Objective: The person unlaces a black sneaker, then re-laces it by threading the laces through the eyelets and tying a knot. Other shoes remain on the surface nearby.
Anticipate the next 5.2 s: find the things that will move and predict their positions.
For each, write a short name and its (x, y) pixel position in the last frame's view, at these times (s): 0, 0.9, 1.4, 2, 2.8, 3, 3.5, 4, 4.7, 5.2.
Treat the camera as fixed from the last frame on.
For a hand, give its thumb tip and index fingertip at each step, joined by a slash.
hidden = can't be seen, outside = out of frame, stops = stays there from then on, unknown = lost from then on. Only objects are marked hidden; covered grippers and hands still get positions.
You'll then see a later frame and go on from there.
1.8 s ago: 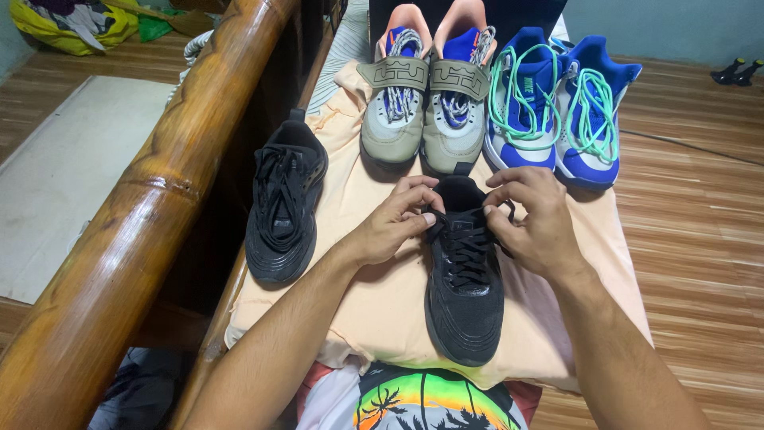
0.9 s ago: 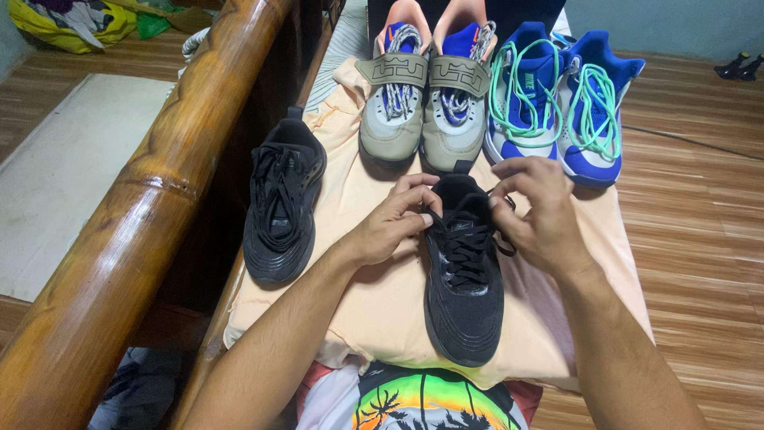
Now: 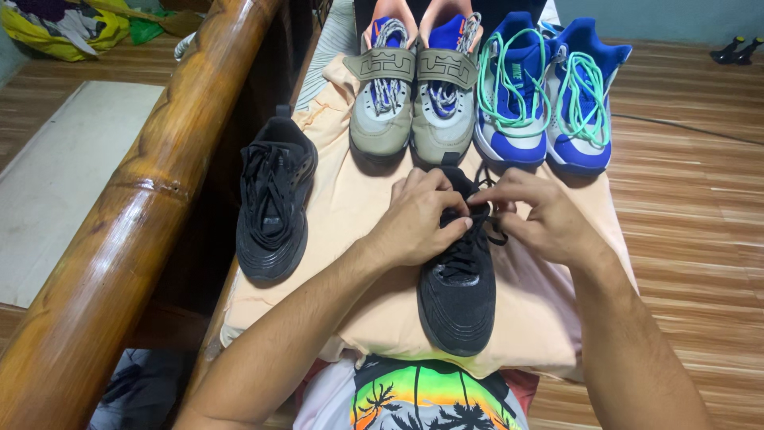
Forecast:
black shoelace: (472, 244) (466, 238) (463, 238) (456, 235) (467, 242) (465, 239) (459, 239) (457, 238) (449, 240) (458, 241)
left hand: (470, 224)/(465, 213) (463, 205)/(458, 187) (448, 196)/(444, 193) (390, 185)/(387, 185) (470, 209)/(465, 202) (448, 202)/(443, 197) (421, 186)/(414, 186) (402, 181)/(393, 184) (428, 204)/(442, 201) (429, 207)/(445, 201)
right hand: (506, 218)/(478, 200) (500, 206)/(489, 195) (500, 209)/(488, 198) (499, 212)/(486, 201) (502, 207)/(493, 207) (503, 205)/(494, 207) (500, 206)/(493, 208) (500, 208)/(492, 205) (458, 230)/(464, 221) (492, 222)/(491, 215)

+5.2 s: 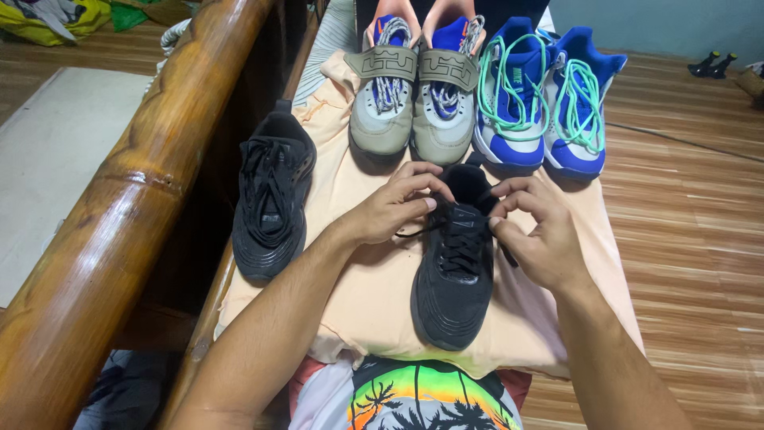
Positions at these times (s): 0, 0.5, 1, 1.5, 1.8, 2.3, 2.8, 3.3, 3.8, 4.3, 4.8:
black shoelace: (460, 241) (449, 241) (450, 241) (460, 243) (454, 239) (443, 229) (456, 236) (451, 234) (460, 238) (453, 234) (453, 235)
left hand: (430, 207)/(446, 201) (420, 199)/(434, 185) (434, 203)/(447, 197) (429, 204)/(436, 175) (445, 269)/(440, 232) (446, 281)/(456, 249) (449, 282)/(450, 250) stops
right hand: (494, 223)/(493, 216) (465, 226)/(464, 218) (465, 222)/(468, 215) (502, 215)/(495, 206) (477, 218)/(475, 201) (460, 223)/(463, 213) (494, 212)/(491, 204) (474, 217)/(476, 214) (506, 205)/(506, 192) (472, 219)/(476, 214) (471, 221)/(470, 203)

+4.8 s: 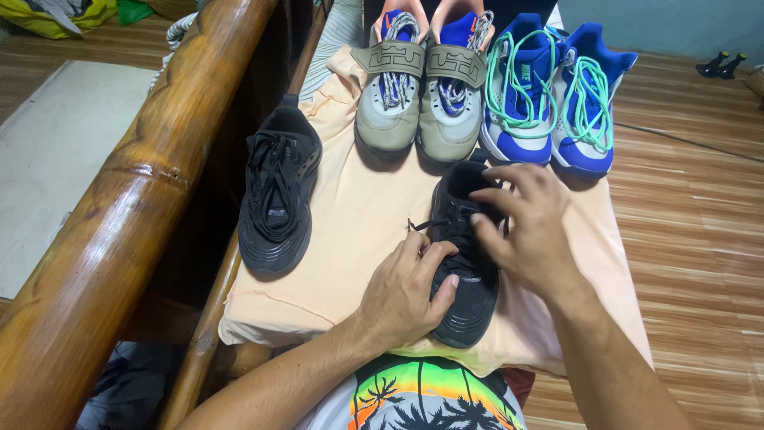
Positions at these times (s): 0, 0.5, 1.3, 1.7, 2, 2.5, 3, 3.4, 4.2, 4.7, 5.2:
black shoelace: (461, 234) (461, 235) (460, 235) (456, 233) (460, 236) (461, 236) (485, 237) (495, 236) (467, 238) (483, 242) (477, 241)
left hand: (454, 281)/(452, 249) (453, 281)/(452, 249) (453, 281)/(452, 249) (454, 282)/(452, 249) (453, 281)/(451, 250) (453, 282)/(452, 250) (455, 280)/(454, 250) (481, 230)/(480, 210) (428, 220)/(421, 218) (480, 225)/(478, 209) (467, 219)/(461, 213)
right hand: (479, 220)/(478, 201) (487, 215)/(465, 209) (484, 218)/(461, 210) (467, 222)/(458, 212) (478, 218)/(460, 209) (480, 222)/(456, 213) (543, 195)/(535, 179) (516, 233)/(495, 205) (505, 223)/(496, 207) (496, 235)/(491, 205) (505, 226)/(496, 207)

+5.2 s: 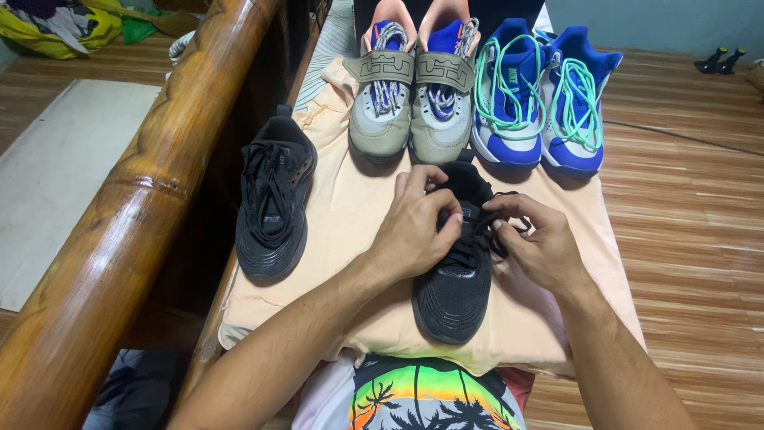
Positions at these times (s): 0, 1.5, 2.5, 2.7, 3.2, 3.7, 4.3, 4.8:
left hand: (459, 219)/(453, 214) (440, 220)/(435, 215) (432, 214)/(426, 197) (475, 229)/(466, 217) (455, 219)/(446, 217) (455, 219)/(449, 199) (456, 202)/(455, 200) (475, 223)/(467, 213)

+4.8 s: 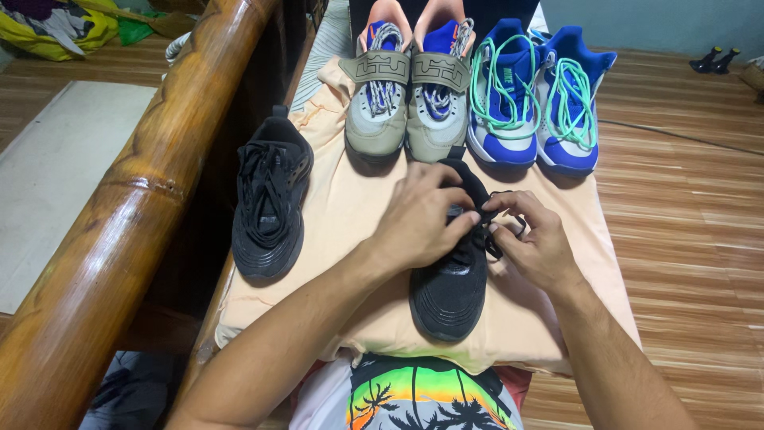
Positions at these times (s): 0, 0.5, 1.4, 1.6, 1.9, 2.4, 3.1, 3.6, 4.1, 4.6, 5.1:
black shoelace: (468, 241) (464, 239) (440, 238) (437, 229) (452, 235) (443, 233) (462, 234) (463, 233) (439, 236) (459, 240) (463, 240)
left hand: (473, 220)/(465, 211) (461, 203)/(455, 198) (414, 186)/(431, 179) (427, 193)/(440, 194) (425, 193)/(435, 197) (426, 195)/(438, 197) (426, 195)/(436, 199) (421, 197)/(432, 201) (421, 199)/(434, 201) (421, 197)/(433, 199) (425, 197)/(439, 197)
right hand: (495, 229)/(489, 207) (498, 227)/(491, 208) (471, 229)/(471, 216) (453, 237)/(459, 228) (475, 227)/(477, 225) (461, 229)/(463, 215) (493, 216)/(492, 219) (520, 217)/(518, 217) (451, 234)/(450, 222) (494, 227)/(497, 225) (502, 223)/(503, 215)

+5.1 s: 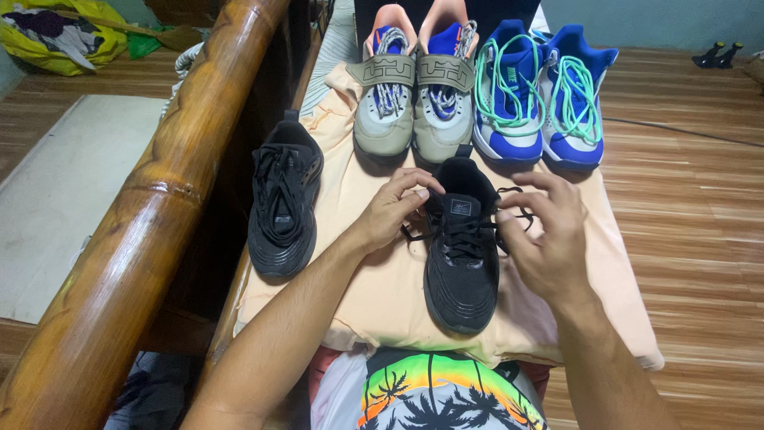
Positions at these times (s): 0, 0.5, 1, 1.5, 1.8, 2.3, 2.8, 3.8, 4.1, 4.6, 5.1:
black shoelace: (464, 233) (449, 233) (446, 230) (464, 232) (462, 234) (454, 235) (463, 231) (452, 231) (444, 231) (437, 230) (454, 234)
right hand: (502, 216)/(502, 207) (466, 224)/(469, 220) (461, 227)/(466, 217) (506, 224)/(504, 224) (496, 221)/(499, 196) (474, 224)/(477, 222) (498, 217)/(496, 196) (472, 220)/(468, 204) (456, 222)/(446, 214) (452, 224)/(442, 213) (480, 205)/(464, 196)

